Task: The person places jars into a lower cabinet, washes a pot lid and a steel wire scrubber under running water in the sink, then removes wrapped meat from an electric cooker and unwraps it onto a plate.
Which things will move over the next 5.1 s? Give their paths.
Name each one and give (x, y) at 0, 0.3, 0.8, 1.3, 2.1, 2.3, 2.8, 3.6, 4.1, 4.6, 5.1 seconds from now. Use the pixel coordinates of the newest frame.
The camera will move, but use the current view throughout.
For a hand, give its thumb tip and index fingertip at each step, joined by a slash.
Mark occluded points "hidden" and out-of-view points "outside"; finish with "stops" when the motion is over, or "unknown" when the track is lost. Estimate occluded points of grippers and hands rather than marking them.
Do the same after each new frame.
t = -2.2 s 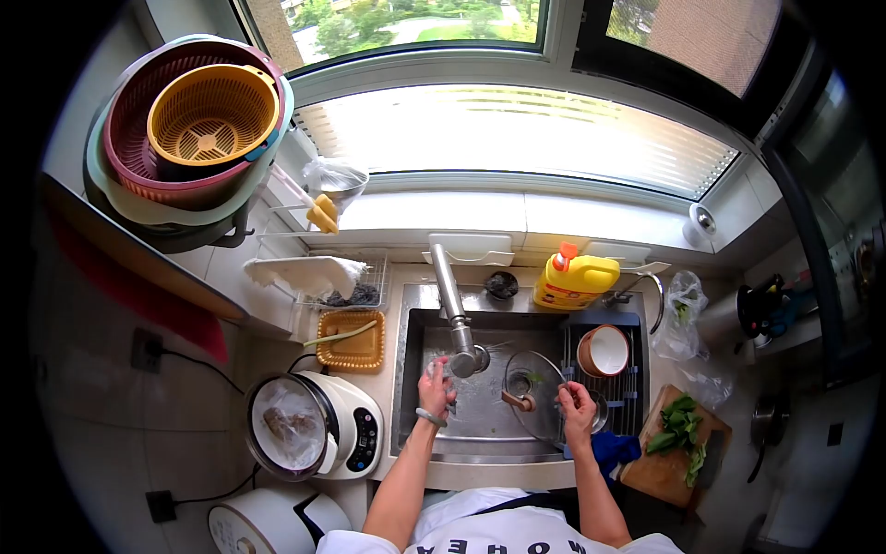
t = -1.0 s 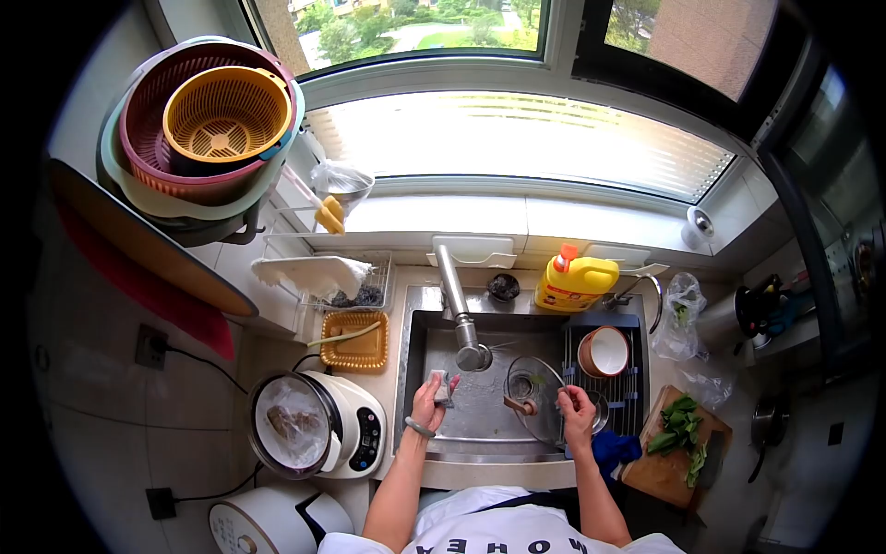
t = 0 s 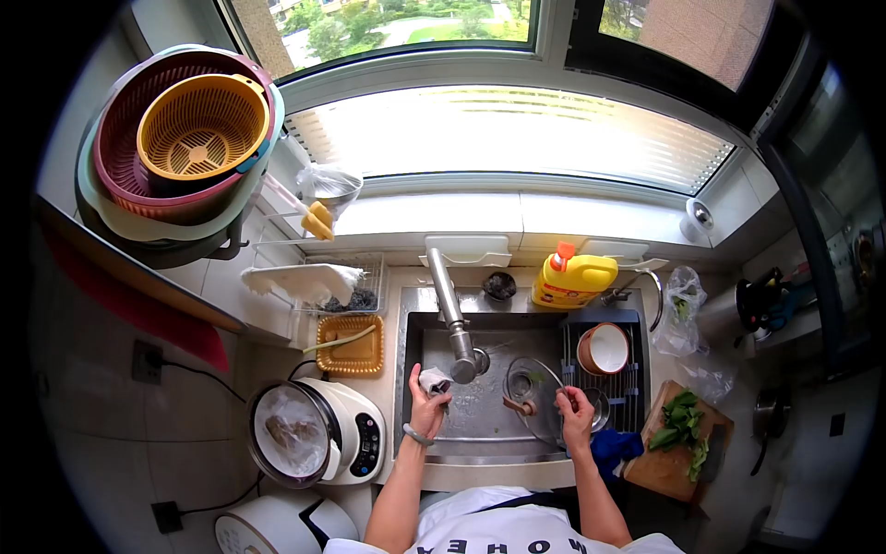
glass pot lid: (537, 399) (538, 398) (537, 394) (512, 384) (487, 379) (498, 385) (507, 376) (489, 394) (487, 386) (495, 387) (471, 382)
silver-gray dishcloth: (435, 381) (424, 384) (400, 326) (382, 275) stops
left hand: (441, 387)/(426, 367) (407, 378)/(425, 379) (373, 304)/(391, 308) (413, 329)/(404, 317) (451, 389)/(450, 377) (463, 376)/(457, 378) (465, 379)/(463, 379) (458, 375)/(459, 366) (454, 385)/(452, 374) (467, 382)/(465, 374) (442, 390)/(438, 372)
right hand: (561, 394)/(561, 391) (560, 394)/(560, 390) (556, 392)/(556, 388) (527, 389)/(531, 384) (528, 378)/(523, 378) (538, 396)/(536, 389) (547, 383)/(548, 372) (527, 397)/(524, 386) (525, 377)/(523, 369) (528, 380)/(528, 373) (505, 376)/(505, 368)

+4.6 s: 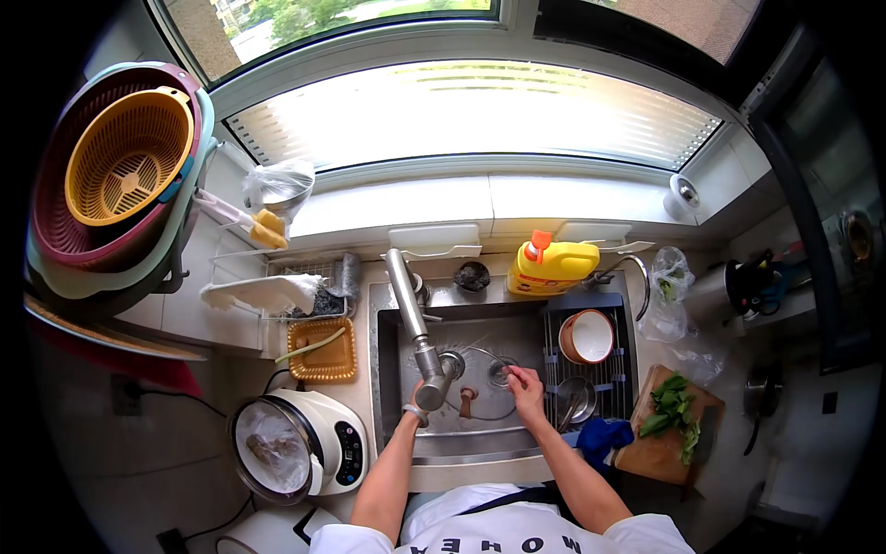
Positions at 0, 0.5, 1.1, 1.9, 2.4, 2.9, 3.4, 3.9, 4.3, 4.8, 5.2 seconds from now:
glass pot lid: (475, 384) (450, 379) (470, 380) (459, 375) (466, 362) (456, 379) (465, 378) (487, 380) (533, 373) (567, 370) (642, 313)
left hand: (445, 380)/(443, 371) (421, 387)/(415, 368) (431, 383)/(436, 373) (464, 366)/(443, 350) (487, 400)/(483, 375) (417, 390)/(425, 377) (414, 385)/(424, 378) (431, 313)/(436, 310) (441, 385)/(443, 379) (426, 431)/(425, 424) (420, 429)/(421, 423)
right hand: (509, 376)/(508, 367) (484, 373)/(484, 365) (511, 415)/(501, 408) (500, 383)/(496, 378) (488, 359)/(492, 352) (463, 416)/(454, 397) (506, 367)/(502, 362) (508, 384)/(509, 378) (565, 380)/(568, 373) (621, 374)/(621, 360) (709, 304)/(708, 290)

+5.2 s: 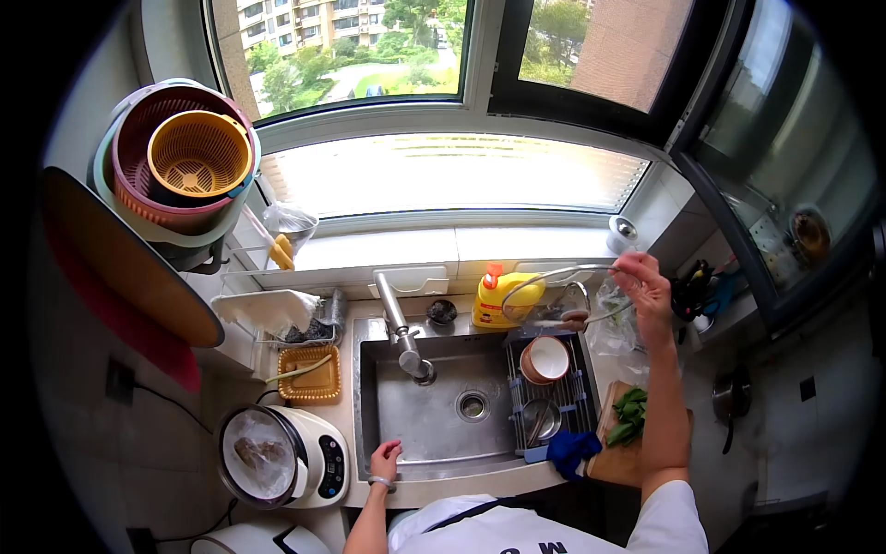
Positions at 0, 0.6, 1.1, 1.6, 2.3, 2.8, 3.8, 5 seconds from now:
glass pot lid: (565, 295) (570, 257) (558, 271) stops
steel wire scrubber: (313, 331) (313, 331) (313, 331) (316, 333) (365, 395) (403, 435) (424, 424) (422, 406)
left hand: (398, 447)/(399, 442) (395, 447)/(396, 442) (411, 453)/(408, 439) (314, 333)/(297, 335) (367, 400)/(356, 403) (410, 445)/(399, 445) (424, 429)/(413, 428) (407, 399)/(402, 396)
right hand: (614, 278)/(612, 270) (593, 240)/(593, 236) (551, 307)/(553, 296) (470, 435)/(463, 419) (448, 433)/(445, 428) (433, 443)/(434, 436) (456, 422)/(451, 422) (415, 337)/(411, 334)

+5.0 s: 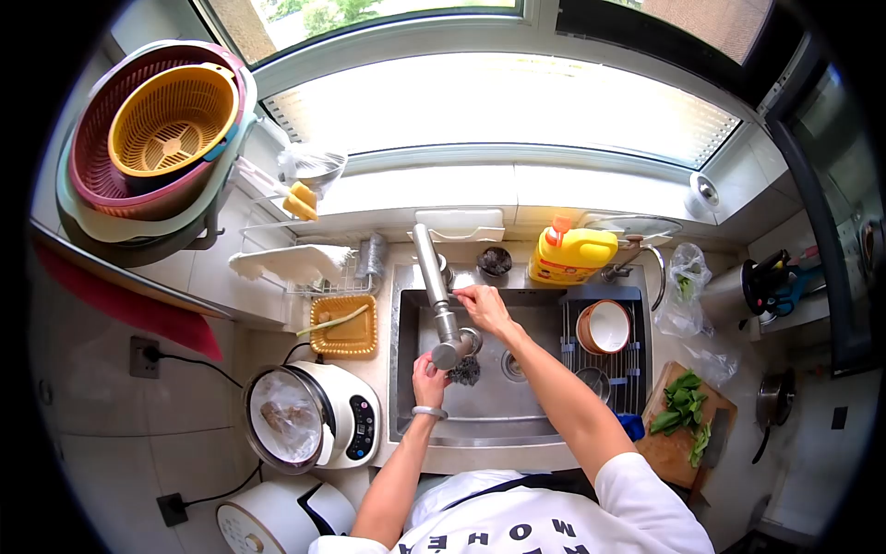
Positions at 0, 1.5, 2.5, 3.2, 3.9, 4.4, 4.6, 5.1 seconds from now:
steel wire scrubber: (464, 368) (491, 356) (495, 367) (489, 355) (484, 354) (470, 367) (467, 366) (495, 364)
left hand: (447, 362)/(442, 358) (478, 368)/(473, 351) (488, 380)/(480, 362) (480, 364)/(475, 350) (479, 365)/(470, 347) (459, 370)/(442, 356) (453, 370)/(439, 358) (478, 357)/(473, 356)
right hand: (461, 294)/(456, 288) (496, 354)/(501, 340) (510, 371)/(511, 361) (499, 362)/(500, 354) (506, 356)/(501, 357) (488, 345)/(481, 345) (474, 337)/(470, 345) (504, 367)/(507, 353)

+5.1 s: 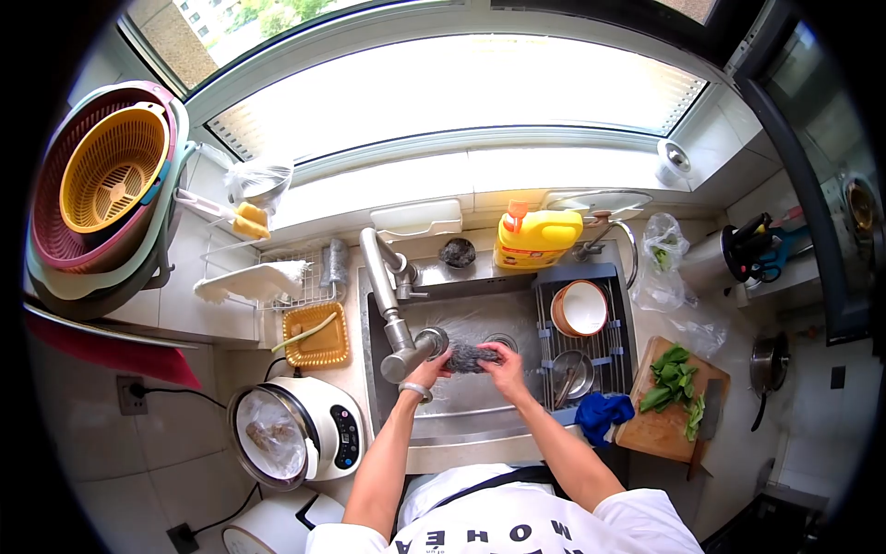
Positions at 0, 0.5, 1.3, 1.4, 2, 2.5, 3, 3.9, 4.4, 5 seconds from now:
steel wire scrubber: (469, 359) (462, 361) (441, 375) (442, 372) (499, 358) (490, 379) (508, 393) (301, 292) stops
blue cloth: (602, 414) (602, 414) (602, 414) (602, 414) (602, 414) (602, 414) (602, 414) (602, 414) (584, 413) (420, 455)
left hand: (451, 354)/(447, 352) (448, 360)/(447, 343) (427, 372)/(424, 359) (428, 370)/(423, 356) (448, 397)/(446, 383) (439, 404)/(438, 392) (449, 403)/(448, 392) (311, 290)/(293, 281) (423, 390)/(414, 376) (451, 496)/(417, 448)
right hand: (478, 361)/(479, 347) (493, 365)/(477, 354) (440, 296)/(435, 291) (445, 336)/(440, 336) (496, 354)/(492, 339) (493, 381)/(487, 369) (510, 393)/(509, 379) (566, 398)/(566, 385) (593, 412)/(599, 397) (421, 441)/(416, 423)

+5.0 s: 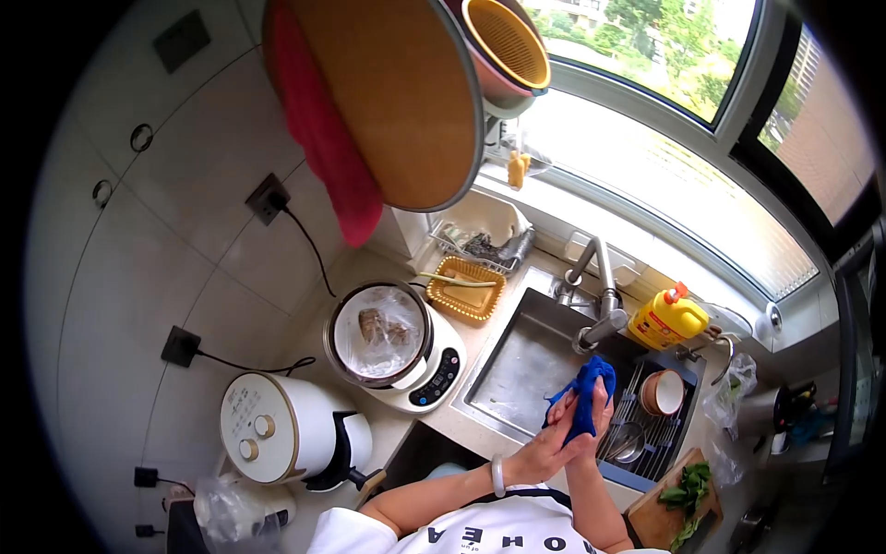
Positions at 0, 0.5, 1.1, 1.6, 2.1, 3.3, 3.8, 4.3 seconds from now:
blue cloth: (587, 393) (523, 431) (408, 395) (496, 327) (524, 418) (489, 388) (461, 420) (464, 431)
left hand: (585, 439)/(578, 391) (518, 439)/(522, 415) (398, 423)/(392, 414) (444, 416)/(442, 406) (511, 433)/(503, 416) (477, 401)/(462, 376) (422, 402)/(438, 406) (441, 434)/(441, 404)
right hand: (598, 382)/(591, 371) (510, 424)/(499, 414) (419, 415)/(418, 399) (509, 351)/(506, 336) (550, 385)/(542, 388) (514, 374)/(497, 371) (505, 387)/(485, 394) (479, 404)/(456, 411)

